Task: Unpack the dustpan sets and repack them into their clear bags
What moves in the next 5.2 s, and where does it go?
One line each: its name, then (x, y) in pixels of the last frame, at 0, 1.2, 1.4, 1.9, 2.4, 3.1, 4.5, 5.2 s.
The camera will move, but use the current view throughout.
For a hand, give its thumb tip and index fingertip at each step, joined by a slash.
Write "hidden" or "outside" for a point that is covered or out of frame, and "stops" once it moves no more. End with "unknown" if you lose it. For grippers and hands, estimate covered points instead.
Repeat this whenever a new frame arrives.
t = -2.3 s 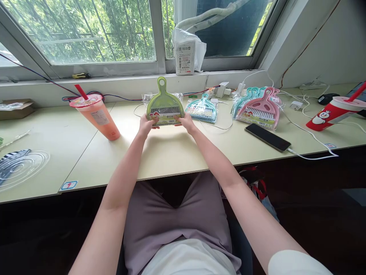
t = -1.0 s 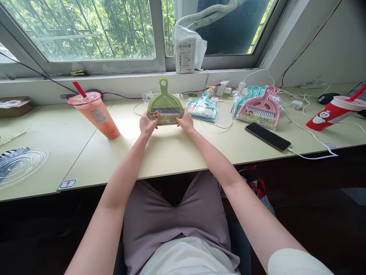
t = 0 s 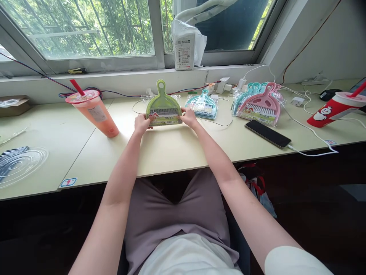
left hand: (156, 116)/(153, 119) (152, 116)/(151, 115) (151, 115)/(151, 114) (152, 115)/(151, 115) (152, 116)/(149, 115) (161, 120)/(149, 115) (157, 112)/(153, 111) (156, 112)/(153, 114)

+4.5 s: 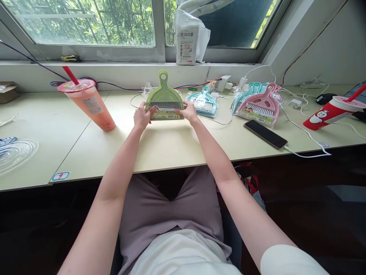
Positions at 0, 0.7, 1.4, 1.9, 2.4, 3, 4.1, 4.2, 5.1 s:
green dustpan: (165, 100) (164, 102) (172, 100) hidden hidden (200, 99) stops
green hand brush with gray bristles: (165, 102) (164, 104) (172, 100) hidden hidden (200, 99) stops
clear plastic bag: (164, 102) (164, 104) (172, 100) hidden hidden (200, 98) stops
colorful paper label: (166, 114) (165, 115) (171, 109) hidden hidden (198, 105) stops
left hand: (155, 107)/(151, 106) (154, 107)/(151, 109) (151, 105)/(154, 107) (152, 108)/(156, 114) (156, 113)/(156, 116) (154, 113)/(155, 116) (153, 118)/(154, 122) stops
right hand: (171, 109)/(176, 103) (177, 113)/(179, 104) (185, 109)/(188, 101) unknown

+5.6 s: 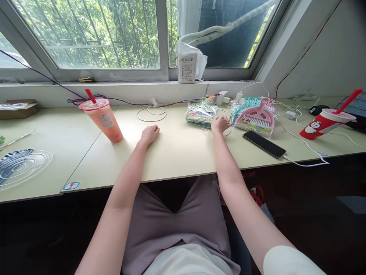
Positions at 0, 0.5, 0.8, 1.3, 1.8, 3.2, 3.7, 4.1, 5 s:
green dustpan: (202, 112) (188, 113) (168, 122) (167, 125) (161, 121) (173, 126) (181, 120) (188, 115) (172, 125)
green hand brush with gray bristles: (202, 112) (188, 114) (168, 124) (168, 125) (163, 121) (176, 126) (183, 120) (189, 116) (174, 126)
clear plastic bag: (202, 111) (187, 113) (167, 122) (166, 125) (161, 121) (163, 125) (149, 120) (142, 108) (151, 117)
colorful paper label: (200, 117) (189, 120) (170, 131) (167, 134) (166, 126) (184, 128) (190, 123) (194, 119) (180, 129)
left hand: (158, 129)/(159, 132) (161, 120)/(165, 125) (161, 124)/(157, 121) (161, 124)/(157, 121) unknown
right hand: (218, 119)/(216, 119) (206, 112)/(205, 112) (183, 121)/(184, 118) (173, 133)/(171, 134) (174, 129)/(172, 131) (186, 123)/(186, 119) (193, 120)/(194, 115) (198, 117)/(200, 114) (183, 124)/(185, 120)

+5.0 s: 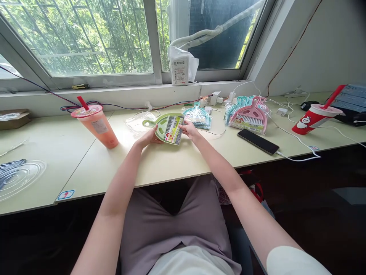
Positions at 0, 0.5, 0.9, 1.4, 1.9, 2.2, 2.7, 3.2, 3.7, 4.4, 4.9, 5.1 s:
green dustpan: (167, 128) (152, 122) (163, 121) (170, 124) (169, 124) (167, 126) (154, 127) (154, 145) stops
green hand brush with gray bristles: (169, 128) (154, 124) (167, 119) (173, 122) (172, 122) (171, 126) (178, 135) (184, 142) (183, 139) stops
colorful paper label: (174, 131) (183, 135) (184, 136) (184, 138) (185, 141) stops
left hand: (159, 124)/(163, 132) (139, 115)/(144, 122) (161, 123)/(157, 123) (171, 130)/(167, 126) (171, 129)/(166, 125) (163, 124)/(160, 123) (144, 119)/(146, 127) (154, 133)/(150, 138) (144, 126)/(146, 133) (133, 124)/(138, 132) (134, 125)/(139, 132) (138, 124)/(141, 132)
right hand: (178, 126)/(180, 122) (181, 133)/(179, 128) (168, 129)/(167, 118) (168, 129)/(168, 121) stops

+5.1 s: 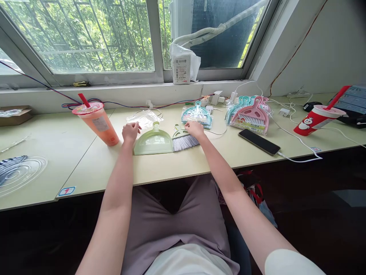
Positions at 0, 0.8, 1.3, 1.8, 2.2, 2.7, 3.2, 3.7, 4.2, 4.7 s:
green dustpan: (153, 142) (150, 134) (162, 138) (170, 143) (169, 143) (169, 143) (156, 123) (152, 121) (153, 123) (159, 124)
green hand brush with gray bristles: (183, 138) (180, 132) (169, 136) (171, 141) (169, 140) (169, 141) (157, 124) (154, 122) (155, 123) (160, 124)
colorful paper label: (185, 140) (185, 140) (185, 140) (185, 140) (185, 140) (185, 140) (185, 140) (185, 139) (186, 139) (176, 127)
left hand: (139, 123)/(142, 130) (143, 124)/(141, 122) (162, 125)/(161, 126) (169, 131)/(169, 130) (168, 130)/(167, 130) (167, 138)/(167, 136) (154, 124)/(151, 121) (153, 125)/(146, 119) (153, 126)/(147, 121) (160, 128)/(156, 121)
right hand: (186, 127)/(185, 128) (182, 122)/(182, 121) (171, 126)/(172, 124) (169, 130)/(169, 129) (168, 130)/(168, 128) (173, 123)/(170, 128) (175, 136)/(170, 134) (179, 140)/(177, 134) (182, 140)/(181, 130) (170, 124)/(174, 125)

